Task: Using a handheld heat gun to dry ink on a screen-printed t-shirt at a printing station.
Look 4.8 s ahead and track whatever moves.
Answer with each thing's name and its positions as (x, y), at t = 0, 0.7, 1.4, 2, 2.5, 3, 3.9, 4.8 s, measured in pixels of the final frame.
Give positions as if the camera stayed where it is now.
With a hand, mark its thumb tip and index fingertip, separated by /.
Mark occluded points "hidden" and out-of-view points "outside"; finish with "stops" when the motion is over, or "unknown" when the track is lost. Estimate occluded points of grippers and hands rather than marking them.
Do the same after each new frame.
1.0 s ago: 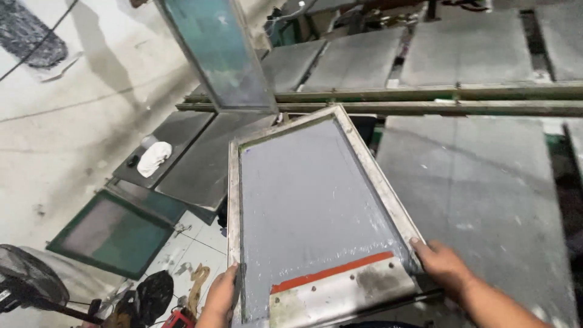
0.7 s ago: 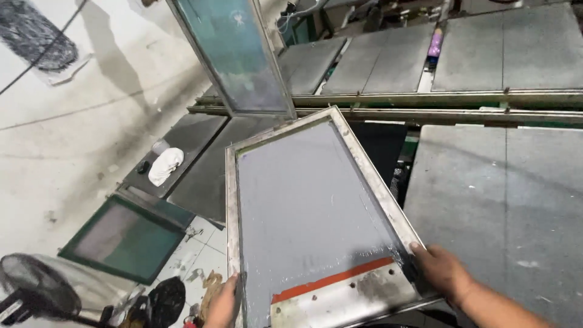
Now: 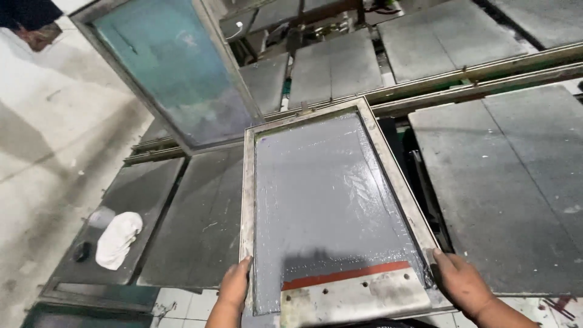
metal screen-printing frame with gray ink and red-edged squeegee: (326, 210) (324, 207) (342, 218) (343, 216) (341, 217) stops
left hand: (247, 256)/(251, 265) (253, 255)/(255, 263) (268, 251)/(269, 258) (268, 251)/(268, 263) (267, 252)/(266, 265) (268, 251)/(260, 262) (269, 257)/(264, 271) (270, 260)/(259, 264)
right hand: (437, 249)/(434, 263) (435, 255)/(432, 263) (454, 280)/(455, 284) (453, 274)/(454, 284) (450, 274)/(451, 283) (448, 277)/(447, 297) (446, 279)/(449, 288) (447, 278)/(449, 287)

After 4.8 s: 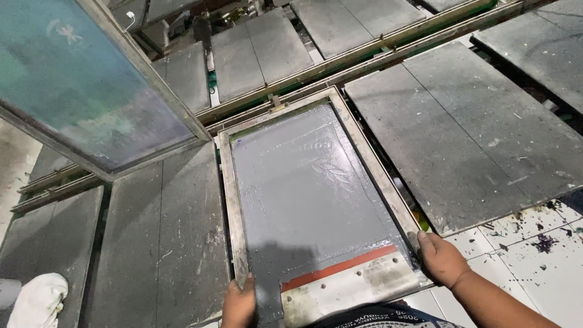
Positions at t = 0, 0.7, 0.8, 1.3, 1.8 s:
left hand: (250, 272)/(237, 280) (250, 273)/(245, 293) (249, 273)/(246, 290) (249, 272)/(244, 290) (250, 276)/(244, 298)
right hand: (421, 232)/(421, 238) (418, 236)/(417, 242) (418, 236)/(419, 246) (418, 234)/(422, 249) (419, 236)/(423, 252)

